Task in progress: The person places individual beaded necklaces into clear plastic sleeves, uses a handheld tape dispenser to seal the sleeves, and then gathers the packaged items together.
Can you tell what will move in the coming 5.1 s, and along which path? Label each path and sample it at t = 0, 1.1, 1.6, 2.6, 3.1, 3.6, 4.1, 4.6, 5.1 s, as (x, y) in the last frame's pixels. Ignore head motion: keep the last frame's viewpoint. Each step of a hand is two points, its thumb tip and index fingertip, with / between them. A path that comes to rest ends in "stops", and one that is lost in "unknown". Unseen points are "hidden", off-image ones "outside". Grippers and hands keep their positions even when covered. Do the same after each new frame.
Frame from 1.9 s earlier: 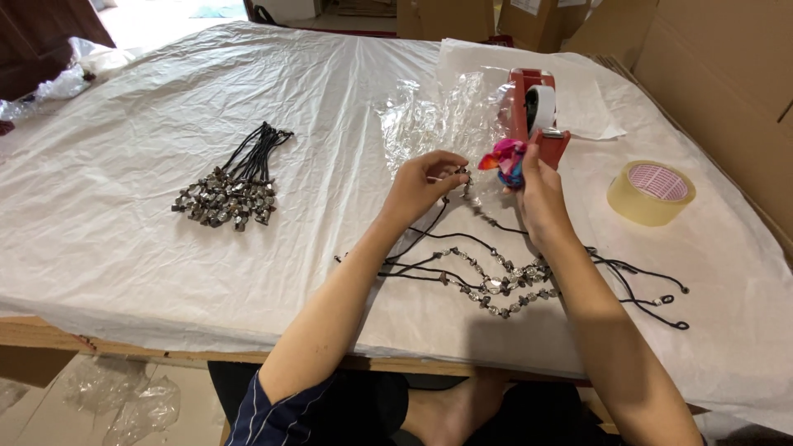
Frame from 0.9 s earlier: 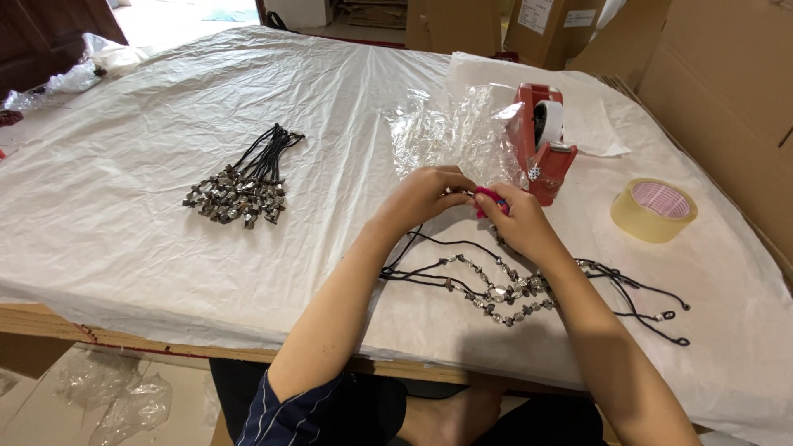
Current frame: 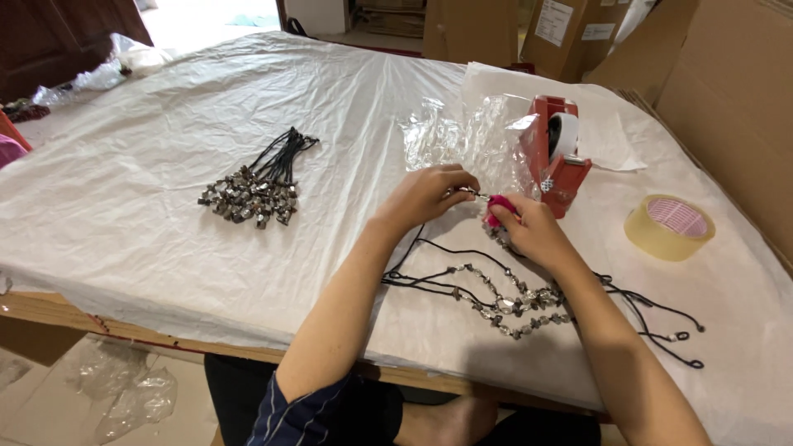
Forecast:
pink multicolored cloth: (499, 209) (522, 199) (512, 203) (506, 213) (515, 210) (528, 203) (498, 219) (505, 216) (520, 206)
silver beaded necklace with black cord: (483, 197) (498, 204) (495, 207) (496, 197) (493, 207) (493, 206) (482, 207) (477, 202) (470, 198)
left hand: (475, 197)/(473, 191) (480, 202)/(481, 195) (488, 207)/(499, 199) (488, 196)/(492, 190) (482, 215)/(486, 197) (486, 214)/(490, 203) (481, 212)/(478, 205) (472, 202)/(471, 198) (462, 197)/(460, 193)
right hand: (492, 209)/(492, 212) (519, 190)/(517, 193) (522, 181)/(505, 193) (503, 189)/(498, 217) (497, 191)/(496, 212) (527, 180)/(516, 182) (485, 218)/(486, 221) (489, 215)/(490, 220) (521, 183)/(517, 195)

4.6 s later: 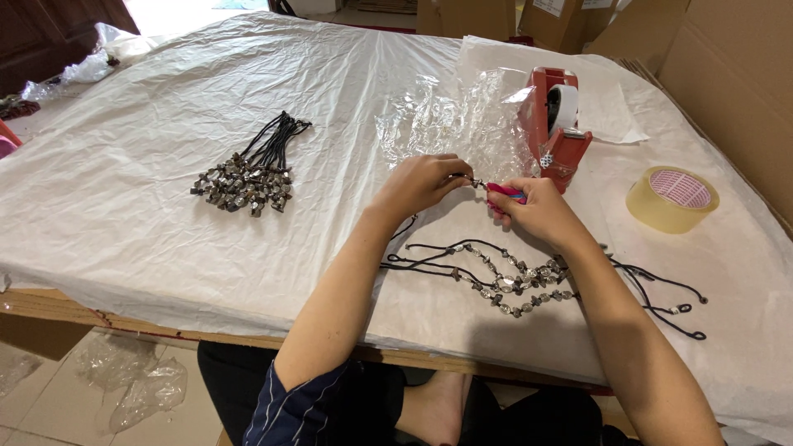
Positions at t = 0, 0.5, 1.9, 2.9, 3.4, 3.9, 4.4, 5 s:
pink multicolored cloth: (504, 196) (519, 185) (494, 199) (508, 200) (530, 169) (487, 199) (512, 183) (511, 178)
left hand: (471, 181)/(469, 178) (460, 177)/(458, 173) (473, 197)/(467, 196) (467, 188)/(465, 185) (460, 192)/(462, 191) (469, 193)/(464, 194) (482, 196)/(482, 200) (487, 195)/(491, 194)
right hand: (488, 195)/(489, 200) (521, 160)/(517, 173) (480, 202)/(483, 196) (491, 197)/(489, 209) (540, 152)/(522, 167) (471, 203)/(468, 202) (503, 169)/(505, 183) (497, 169)/(503, 179)

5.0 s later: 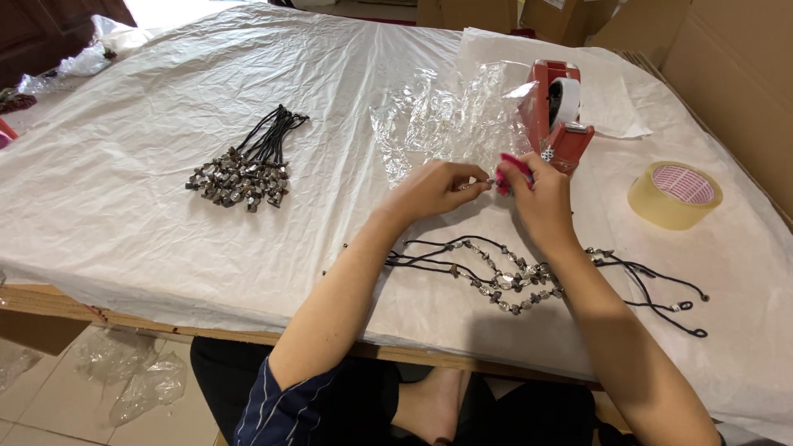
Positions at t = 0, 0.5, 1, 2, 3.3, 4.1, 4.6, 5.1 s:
pink multicolored cloth: (511, 172) (511, 183) (519, 164) (502, 177) (559, 168) (566, 166) (605, 171) (582, 204)
silver beaded necklace with black cord: (487, 182) (480, 178) (488, 176) (485, 181) (456, 156) (442, 135) (451, 146) (451, 145)
left hand: (486, 189)/(490, 188) (482, 185)/(486, 185) (483, 184)/(489, 186) (487, 188)/(489, 189) (457, 162)/(455, 157) (441, 138)/(433, 134) (452, 149)/(447, 149) (454, 145)/(451, 146)
right hand: (497, 163)/(503, 173) (490, 188)/(496, 171) (521, 149)/(514, 155) (497, 161)/(504, 187) (558, 147)/(566, 174) (567, 150)/(563, 178) (598, 163)/(611, 169) (523, 203)/(518, 194)

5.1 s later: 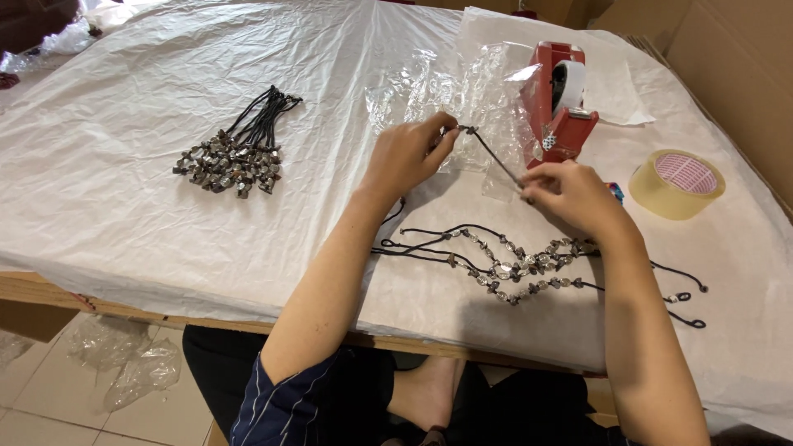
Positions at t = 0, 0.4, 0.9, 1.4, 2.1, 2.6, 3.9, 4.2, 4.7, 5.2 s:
silver beaded necklace with black cord: (451, 131) (454, 149) (493, 201) (546, 158) (566, 177) (546, 149) (490, 200) stops
left hand: (455, 132)/(451, 132) (463, 164)/(470, 127) (447, 202)/(450, 199) (457, 174)/(452, 151) (417, 137)/(427, 127) (394, 76)/(408, 59) (440, 98)/(450, 81) (479, 137)/(481, 115) (492, 160)/(497, 148) (493, 162)/(491, 155)
right hand: (524, 193)/(519, 184) (605, 124)/(609, 119) (698, 120)/(698, 118) (756, 140)/(754, 134) (752, 159)/(758, 146) (680, 141)/(724, 105) (589, 124)/(605, 108) (557, 133)/(556, 114) (508, 156)/(507, 143) (501, 165)/(500, 150)

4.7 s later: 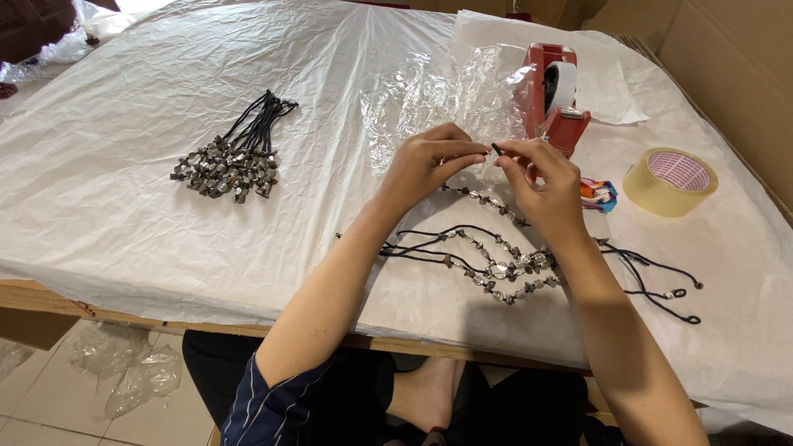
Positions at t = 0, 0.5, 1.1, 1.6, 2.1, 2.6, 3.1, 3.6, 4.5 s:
silver beaded necklace with black cord: (488, 202) (488, 201) (491, 201) (492, 201) (493, 202) (491, 201) (491, 201) (487, 200) (453, 182)
left hand: (483, 161)/(488, 149) (484, 163)/(483, 156) (483, 164)/(485, 154) (482, 159)/(482, 153) (489, 169)/(490, 156) (486, 160)/(488, 156) (480, 154)/(482, 147) (485, 154)/(484, 142) (358, 70)/(361, 66)
right hand: (499, 157)/(498, 144) (492, 165)/(491, 151) (483, 165)/(489, 152) (486, 163)/(489, 153) (500, 153)/(501, 155) (496, 151)/(499, 156) (491, 157)/(496, 149) (488, 159)/(497, 144) (462, 203)/(461, 205)

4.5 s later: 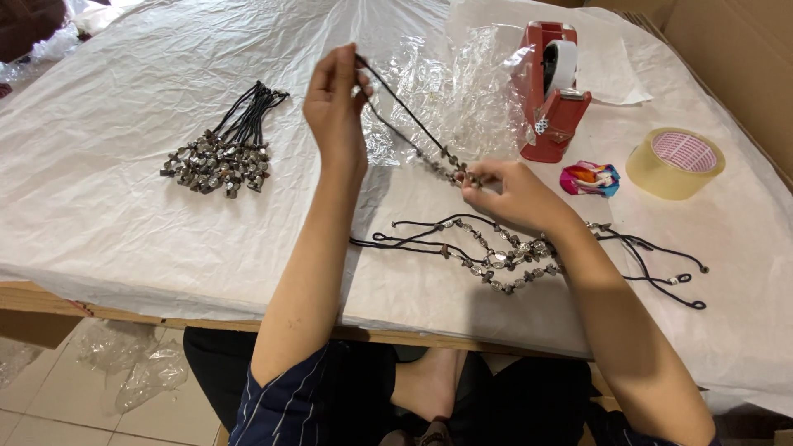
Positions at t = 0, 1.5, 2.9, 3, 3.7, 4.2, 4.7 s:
silver beaded necklace with black cord: (454, 171) (523, 117) (505, 122) (474, 124) (278, 183) (281, 111) (278, 109)
left hand: (350, 56)/(354, 52) (377, 87)/(376, 97) (427, 123)/(438, 116) (403, 120)/(411, 115) (286, 111)/(282, 96) (286, 131)/(294, 130) (306, 141)/(301, 139)
right hand: (463, 193)/(462, 195) (568, 105)/(563, 99) (573, 100)/(563, 101) (537, 123)/(526, 113) (297, 225)/(293, 199) (401, 180)/(396, 177) (430, 164)/(428, 158)

